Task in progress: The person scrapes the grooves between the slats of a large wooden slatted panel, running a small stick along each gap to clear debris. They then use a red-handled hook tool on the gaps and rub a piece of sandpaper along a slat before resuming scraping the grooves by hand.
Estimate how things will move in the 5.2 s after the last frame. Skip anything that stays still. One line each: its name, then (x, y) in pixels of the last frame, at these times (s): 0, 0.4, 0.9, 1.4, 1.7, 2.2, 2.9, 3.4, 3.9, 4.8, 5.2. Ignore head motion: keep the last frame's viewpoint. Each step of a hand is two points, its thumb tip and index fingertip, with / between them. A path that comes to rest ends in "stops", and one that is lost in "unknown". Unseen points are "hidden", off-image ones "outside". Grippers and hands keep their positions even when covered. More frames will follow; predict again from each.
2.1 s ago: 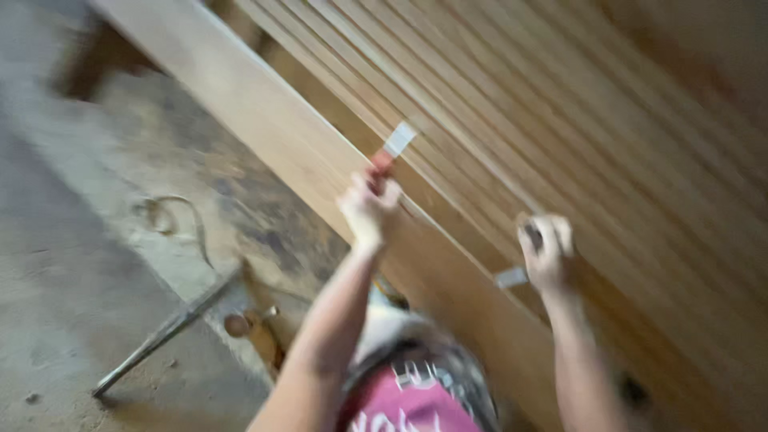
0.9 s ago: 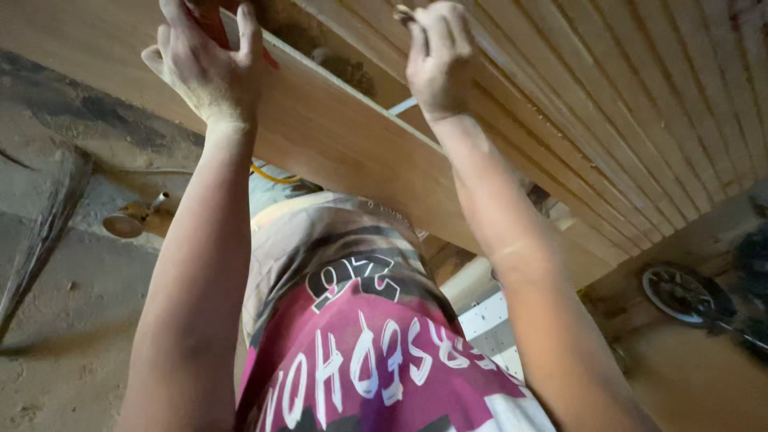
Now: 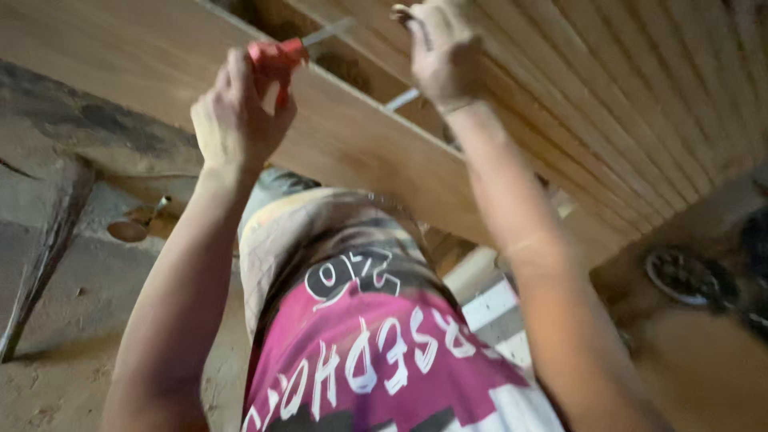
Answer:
red air blow gun with bent metal nozzle: (274, 60) (262, 55) (267, 49) (257, 48) (254, 55) (257, 63) (258, 55) (257, 48) (257, 42) (257, 46) (257, 39)
folded piece of brown sandpaper: (406, 18) (412, 26) (447, 49) (444, 49) (443, 52) (419, 36) (426, 40) (411, 28) (437, 54) (403, 24) (413, 29)
left hand: (285, 88)/(253, 64) (286, 87)/(247, 56) (283, 78)/(244, 53) (276, 78)/(234, 37) (279, 77)/(236, 42) (276, 77)/(236, 47) (272, 78)/(238, 42) (279, 72)/(238, 37) (276, 76)/(224, 29) (274, 81)/(233, 40) (276, 76)/(233, 35)
right hand: (422, 24)/(424, 20) (432, 35)/(435, 35) (453, 41)/(453, 38) (437, 56)/(454, 12) (442, 53)/(447, 34) (439, 42)/(434, 29) (437, 41)/(434, 37) (433, 39)/(432, 37) (430, 42)/(428, 41) (431, 34)/(426, 34) (425, 29)/(421, 29)

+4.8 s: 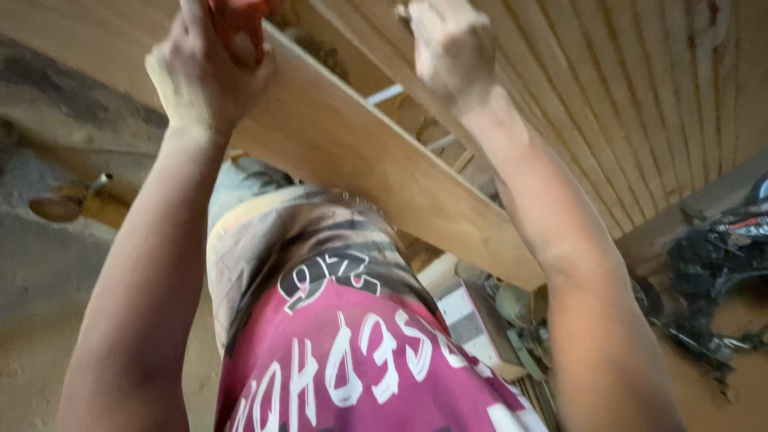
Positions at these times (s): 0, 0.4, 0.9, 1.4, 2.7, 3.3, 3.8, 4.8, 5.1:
red air blow gun with bent metal nozzle: (238, 14) (238, 7) (238, 2) (233, 4) (239, 4) outside (277, 48) (68, 101) (68, 101)
folded piece of brown sandpaper: (404, 17) (415, 24) (422, 28) (398, 7) (430, 35) (446, 25) (439, 40) (433, 125) (437, 124)
left hand: (253, 58)/(209, 3) (256, 53)/outside (262, 49)/outside (260, 46)/outside (270, 50)/outside (219, 39)/outside (292, 78)/(245, 48) (407, 150)/(404, 131) (416, 171)/(415, 128)
right hand: (432, 32)/(427, 32) (428, 26)/(423, 26) (429, 25)/(427, 31) (424, 26)/(421, 22) (429, 25)/(426, 23) (446, 31)/(444, 23) (442, 41)/(443, 33) (430, 141)/(444, 108) (436, 139)/(434, 98)

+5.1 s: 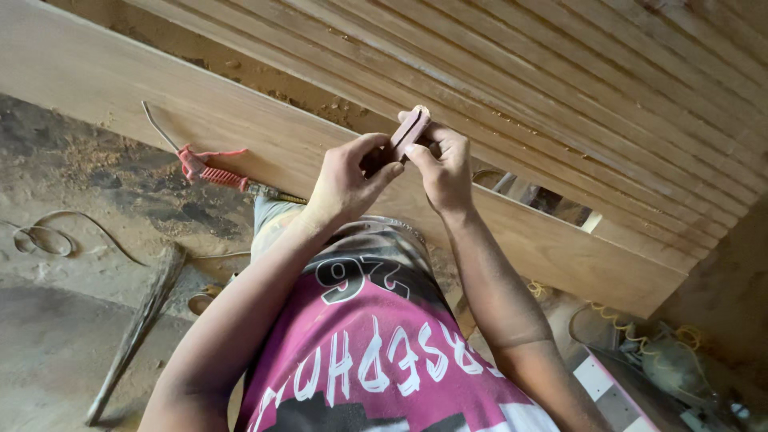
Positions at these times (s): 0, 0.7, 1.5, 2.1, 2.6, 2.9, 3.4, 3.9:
folded piece of brown sandpaper: (408, 133) (400, 146) (403, 132) (391, 128) (393, 125) (394, 135) (405, 111) (383, 140)
left hand: (399, 168)/(392, 140) (392, 158)/(401, 160) (384, 146)/(390, 142) (375, 141)/(389, 138) (369, 139)/(382, 140) (371, 145)/(385, 142) (373, 149)/(358, 121) (368, 134)/(376, 125)
right hand: (412, 144)/(404, 119) (416, 141)/(426, 128) (387, 160)/(408, 143) (416, 147)/(415, 136) (432, 139)/(436, 125) (412, 156)/(431, 140) (436, 133)/(444, 125) (427, 151)/(436, 132)

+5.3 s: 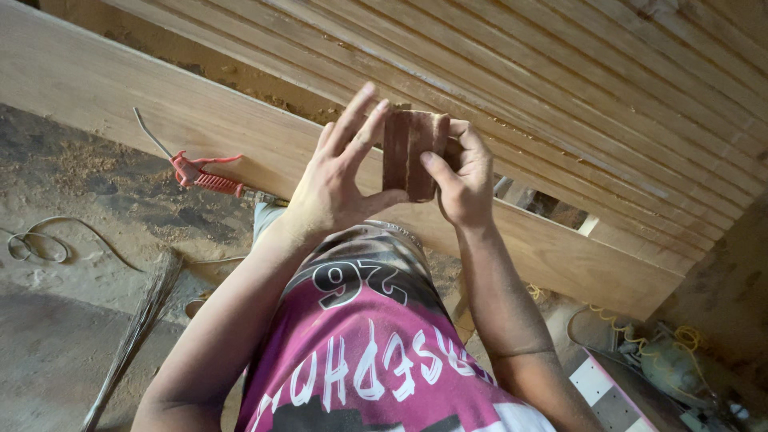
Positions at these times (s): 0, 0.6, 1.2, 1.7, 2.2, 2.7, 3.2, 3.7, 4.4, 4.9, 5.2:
folded piece of brown sandpaper: (414, 155) (400, 158) (386, 157) (384, 127) (388, 130) (400, 110) (390, 114) (382, 115) (398, 127) (387, 110) (385, 118)
left hand: (396, 192)/(383, 104) (381, 155)/(391, 130) (351, 133)/(385, 125) (347, 134)/(354, 122) (358, 160)/(358, 143) (365, 141)/(356, 117) (353, 142)/(337, 131) (345, 147)/(362, 142) (375, 174)/(376, 147) (360, 134)/(347, 128) (356, 134)/(331, 92)
right hand: (427, 154)/(432, 130) (429, 157)/(433, 145) (423, 141)/(424, 131) (423, 135)/(412, 128) (412, 168)/(414, 156) (423, 148)/(467, 111) (425, 145)/(447, 125) (406, 166)/(405, 148) (438, 158)/(430, 155) (429, 135)/(454, 134) (428, 134)/(416, 132)

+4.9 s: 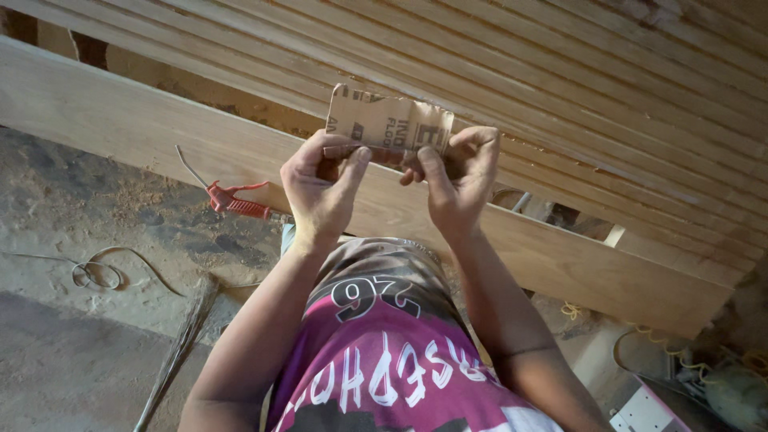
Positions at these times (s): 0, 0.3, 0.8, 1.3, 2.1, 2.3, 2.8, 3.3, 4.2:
folded piece of brown sandpaper: (388, 127) (385, 134) (383, 139) (389, 140) (393, 165) (390, 171) (386, 165) (399, 208) (384, 225)
left hand: (364, 151)/(352, 146) (359, 151)/(332, 113) (360, 164)/(363, 148) (370, 161)/(344, 133) (370, 169)/(372, 145) (369, 170)/(390, 157) (374, 167)/(392, 150) (376, 208)/(383, 210) (371, 226)/(361, 232)
right hand: (428, 148)/(453, 145) (428, 147)/(417, 146) (408, 175)/(412, 155) (417, 150)/(430, 140) (410, 175)/(404, 153) (414, 176)/(403, 161) (415, 167)/(406, 155) (416, 214)/(420, 208) (400, 233)/(394, 226)

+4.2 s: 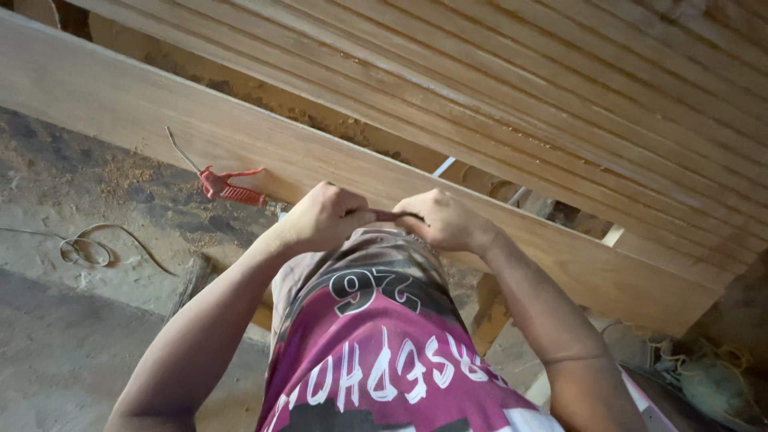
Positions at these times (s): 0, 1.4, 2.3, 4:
folded piece of brown sandpaper: (385, 216) (373, 201) (418, 93) (344, 70)
left hand: (372, 216)/(361, 222) (362, 197)/(365, 206) (223, 145)/(205, 141) (200, 119)/(157, 122)
right hand: (401, 225)/(395, 218) (381, 195)/(374, 215) (420, 96)/(421, 92) (361, 77)/(357, 73)

